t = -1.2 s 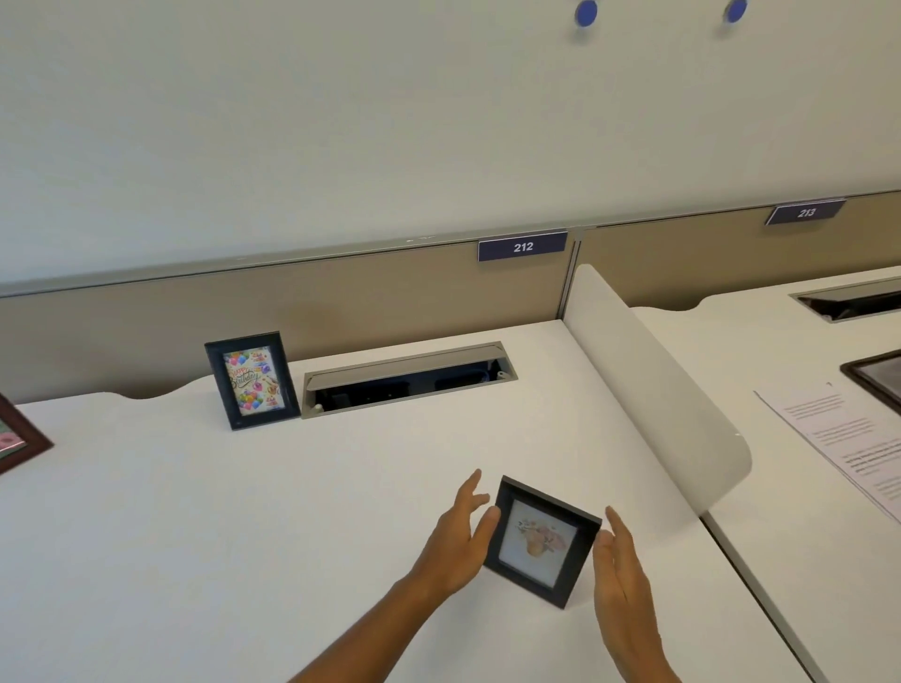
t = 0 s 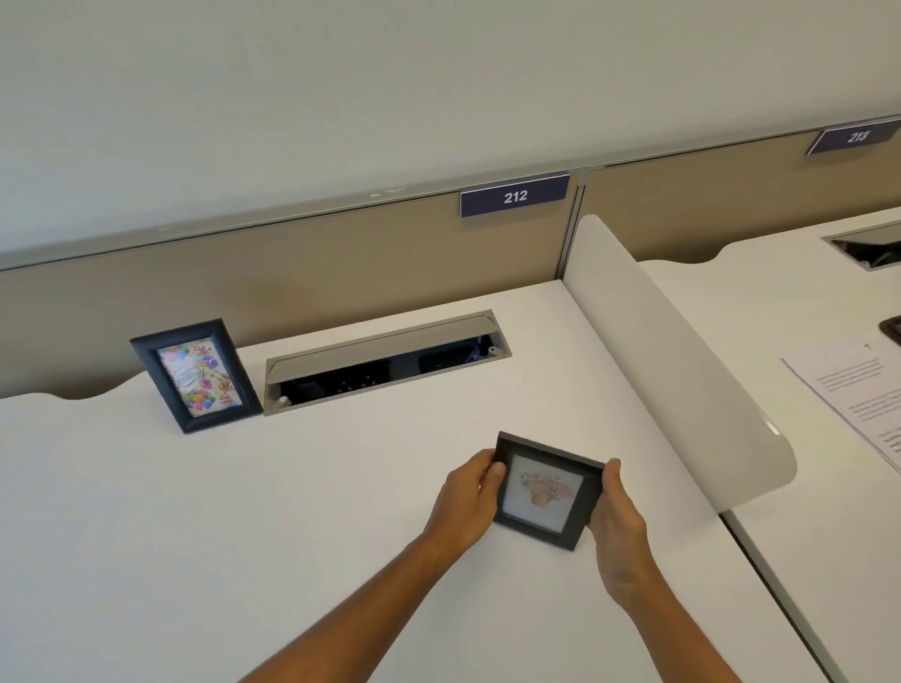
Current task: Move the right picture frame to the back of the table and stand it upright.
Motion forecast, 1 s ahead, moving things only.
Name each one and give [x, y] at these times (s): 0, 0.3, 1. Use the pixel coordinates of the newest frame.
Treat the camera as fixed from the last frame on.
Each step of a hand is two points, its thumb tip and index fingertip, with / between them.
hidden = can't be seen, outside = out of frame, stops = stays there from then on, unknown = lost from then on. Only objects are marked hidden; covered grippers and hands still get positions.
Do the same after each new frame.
black picture frame with flower pot print: [543, 491] [552, 388] [554, 302]
left hand: [497, 464]/[506, 464] [512, 370]/[519, 370] [513, 265]/[529, 278]
right hand: [612, 464]/[558, 464] [609, 352]/[569, 358] [596, 262]/[571, 278]

